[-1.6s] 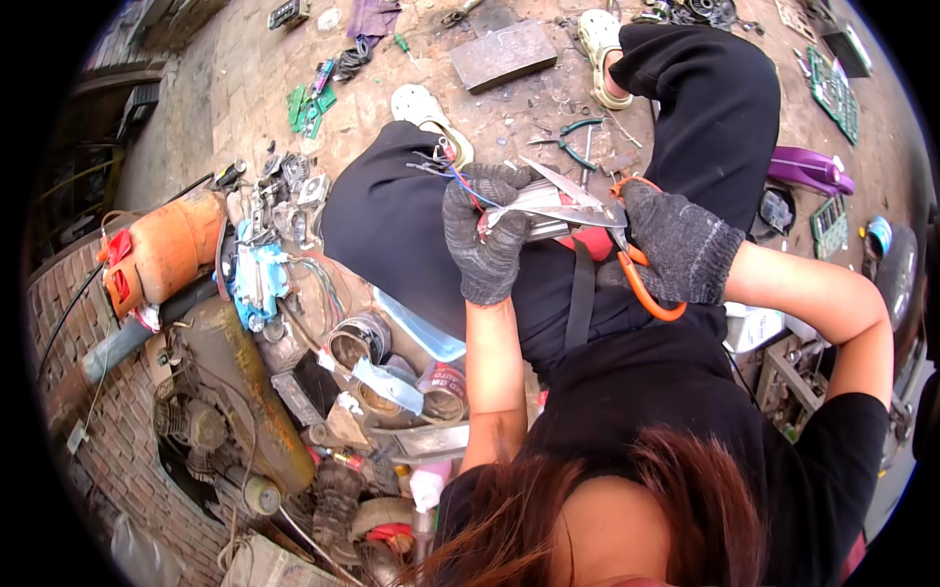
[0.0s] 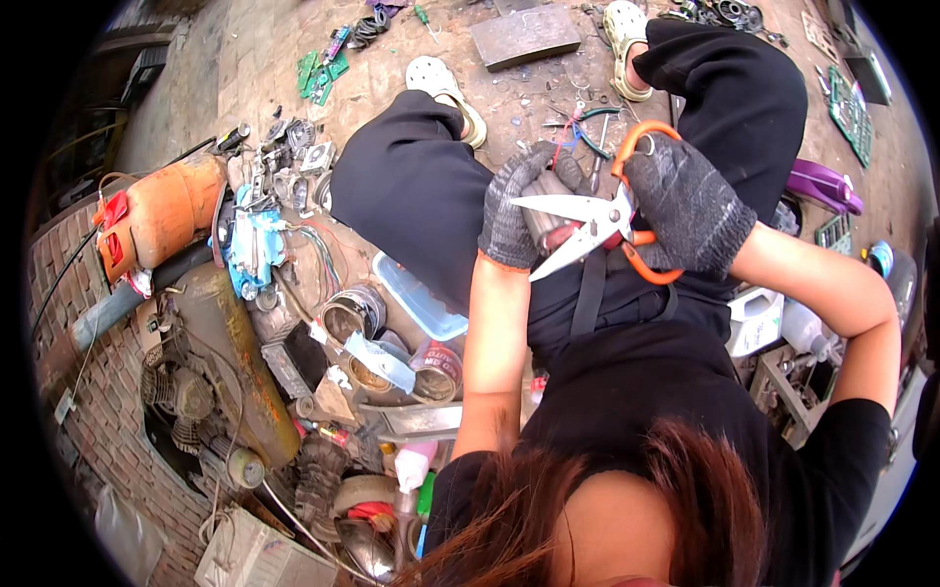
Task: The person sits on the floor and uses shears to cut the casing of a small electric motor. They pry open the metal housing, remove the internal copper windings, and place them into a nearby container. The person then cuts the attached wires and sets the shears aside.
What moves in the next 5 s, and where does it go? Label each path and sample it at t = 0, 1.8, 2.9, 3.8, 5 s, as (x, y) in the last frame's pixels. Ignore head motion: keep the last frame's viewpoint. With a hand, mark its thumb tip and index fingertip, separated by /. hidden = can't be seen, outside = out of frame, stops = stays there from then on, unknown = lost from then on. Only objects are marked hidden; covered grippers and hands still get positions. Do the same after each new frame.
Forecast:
orange-handled shears: (614, 216) (629, 217) (611, 197) (595, 150) (596, 171)
small motor stator with wires: (548, 210) (568, 211) (562, 213) (550, 185) (556, 198)
left hand: (549, 171)/(555, 156) (568, 167)/(584, 160) (556, 189)/(575, 160) (535, 150)/(564, 138) (533, 158)/(567, 151)
right hand: (639, 242)/(630, 174) (660, 239)/(638, 161) (635, 221)/(641, 162) (622, 174)/(623, 119) (628, 189)/(612, 116)

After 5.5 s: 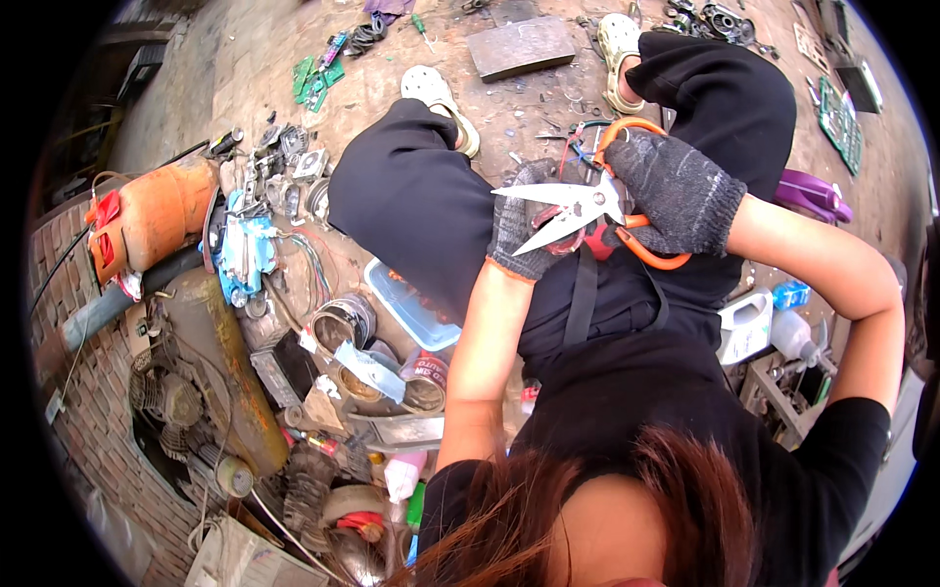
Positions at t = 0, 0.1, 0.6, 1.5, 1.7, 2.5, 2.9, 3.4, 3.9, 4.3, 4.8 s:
orange-handled shears: (599, 200) (601, 196) (592, 196) (605, 207) (604, 204) (604, 214) (592, 211) (627, 180) (608, 211) (613, 221) (633, 190)
small motor stator with wires: (560, 220) (561, 218) (581, 234) (567, 227) (565, 225) (562, 229) (572, 243) (559, 225) (565, 235) (569, 248) (574, 249)
left hand: (571, 195)/(576, 182) (577, 200)/(579, 187) (551, 180)/(581, 182) (555, 182)/(579, 179) (553, 186)/(574, 180) (561, 200)/(572, 195) (574, 200)/(589, 202) (547, 174)/(582, 175) (566, 182)/(598, 185) (566, 190)/(599, 203) (576, 190)/(598, 198)
right hand: (623, 222)/(613, 157) (624, 222)/(620, 162) (627, 222)/(620, 166) (625, 224)/(618, 152) (634, 225)/(620, 154) (630, 237)/(629, 180) (624, 226)/(622, 177) (644, 218)/(638, 155) (634, 220)/(613, 149) (643, 235)/(630, 174) (657, 220)/(641, 167)

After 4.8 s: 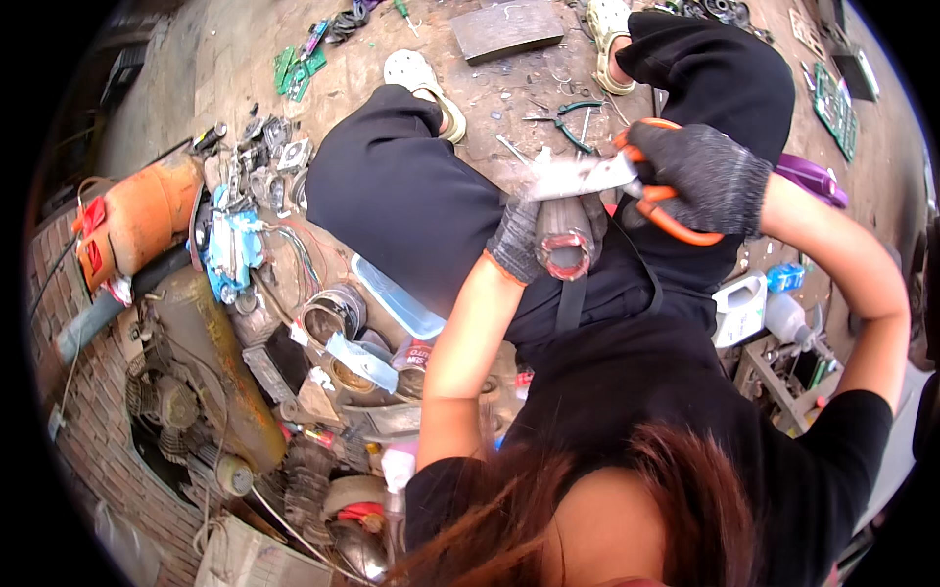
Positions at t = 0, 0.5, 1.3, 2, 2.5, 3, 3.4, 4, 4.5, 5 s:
orange-handled shears: (624, 173) (635, 136) (649, 114) (640, 179) (637, 190) (648, 191) (648, 189) (702, 121) (724, 109) (633, 145)
small motor stator with wires: (564, 235) (556, 190) (551, 150) (510, 134) (515, 135) (527, 138) (528, 138) (568, 166) (569, 161) (528, 119)
left hand: (564, 173)/(588, 181) (525, 140)/(555, 149) (525, 140)/(519, 127) (546, 148)/(486, 115) (559, 153)/(496, 113) (563, 158)/(506, 117) (564, 159)/(505, 119) (604, 196)/(551, 151) (600, 198)/(560, 111) (571, 153)/(508, 88)
right hand: (651, 205)/(633, 149) (609, 205)/(621, 166) (603, 161)/(622, 131) (635, 227)/(629, 203) (638, 232)/(646, 206) (655, 228)/(669, 212) (655, 227)/(669, 219) (651, 180)/(654, 154) (623, 180)/(631, 128) (613, 181)/(637, 101)

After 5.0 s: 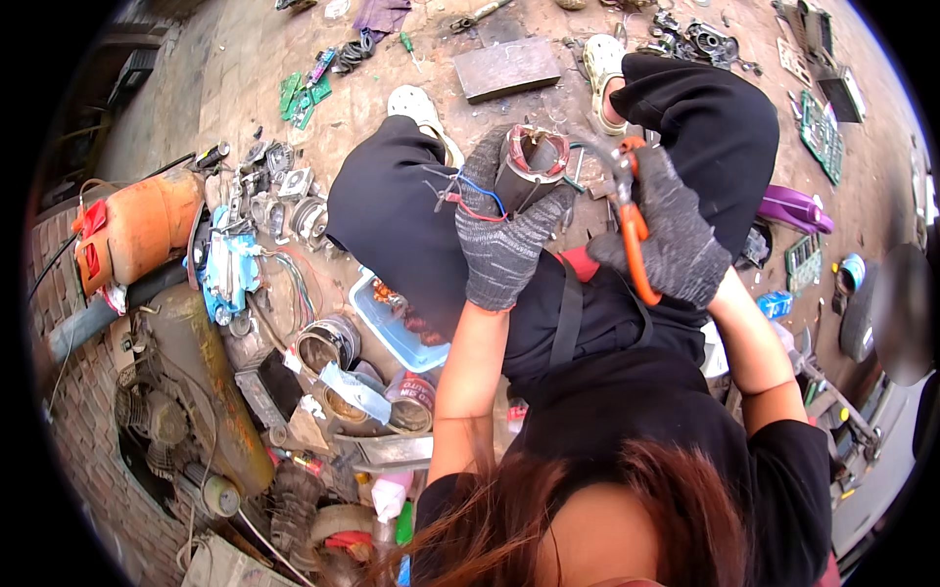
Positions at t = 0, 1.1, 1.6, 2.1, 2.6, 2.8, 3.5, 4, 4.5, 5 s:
orange-handled shears: (624, 191) (574, 230) (602, 229) (618, 214) (596, 216) (582, 207) (572, 215) (577, 186) (609, 177) (622, 194)
small motor stator with wires: (529, 167) (511, 179) (532, 181) (537, 184) (529, 182) (517, 183) (511, 185) (535, 195) (524, 188) (539, 188)
left hand: (568, 199)/(511, 137) (540, 195)/(488, 148) (558, 204)/(522, 152) (569, 217)/(522, 154) (566, 210)/(512, 150) (554, 204)/(499, 151) (540, 202)/(490, 156) (557, 210)/(509, 161) (556, 214)/(506, 157) (569, 212)/(522, 157)
right hand: (606, 226)/(629, 150) (567, 265)/(589, 222) (601, 269)/(610, 246) (616, 260)/(604, 250) (587, 255)/(610, 201) (578, 253)/(600, 194) (565, 262)/(592, 227) (573, 223)/(591, 197) (587, 234)/(587, 198) (603, 227)/(614, 178)

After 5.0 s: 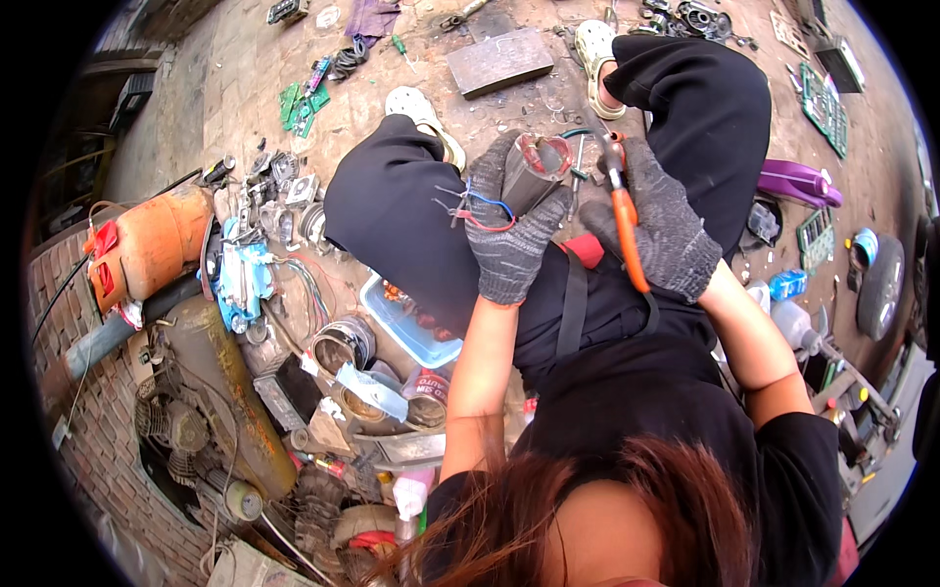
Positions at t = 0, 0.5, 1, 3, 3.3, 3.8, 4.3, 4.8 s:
orange-handled shears: (615, 173) (583, 179) (580, 190) (590, 197) (591, 193) (586, 195) (622, 160) (589, 184)
left hand: (564, 196)/(512, 144) (553, 180)/(504, 142) (547, 185)/(505, 142) (557, 198)/(521, 155) (554, 199)/(519, 154) (556, 182)/(513, 139) (573, 200)/(530, 149) (564, 191)/(519, 147)
right hand: (598, 208)/(607, 158) (583, 217)/(601, 162) (579, 229)/(605, 192) (595, 237)/(608, 193) (596, 228)/(609, 187) (589, 230)/(593, 207) (610, 203)/(613, 165) (593, 231)/(611, 171)

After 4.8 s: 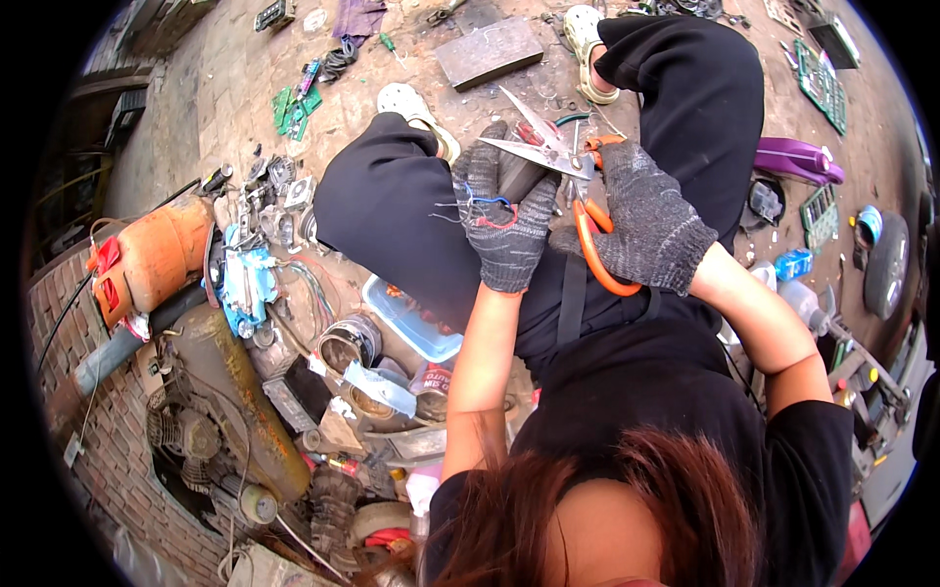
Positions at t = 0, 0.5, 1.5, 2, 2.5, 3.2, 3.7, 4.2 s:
orange-handled shears: (580, 167) (582, 176) (632, 134) (623, 168) (612, 175) (616, 199) (608, 202) (656, 157)
small motor stator with wires: (523, 164) (525, 166) (551, 176) (544, 170) (542, 172) (546, 184) (538, 180) (563, 193)
left hand: (555, 176)/(506, 134) (549, 181)/(507, 145) (576, 207)/(535, 141) (573, 188)/(527, 140) (559, 181)/(523, 146) (558, 192)/(532, 155) (561, 194)/(529, 152) (601, 237)/(554, 158)
right hand: (587, 216)/(603, 153) (586, 225)/(603, 172) (623, 171)/(622, 141) (625, 206)/(634, 152) (618, 225)/(630, 157) (614, 247)/(634, 201) (611, 240)/(623, 212) (652, 231)/(637, 186)

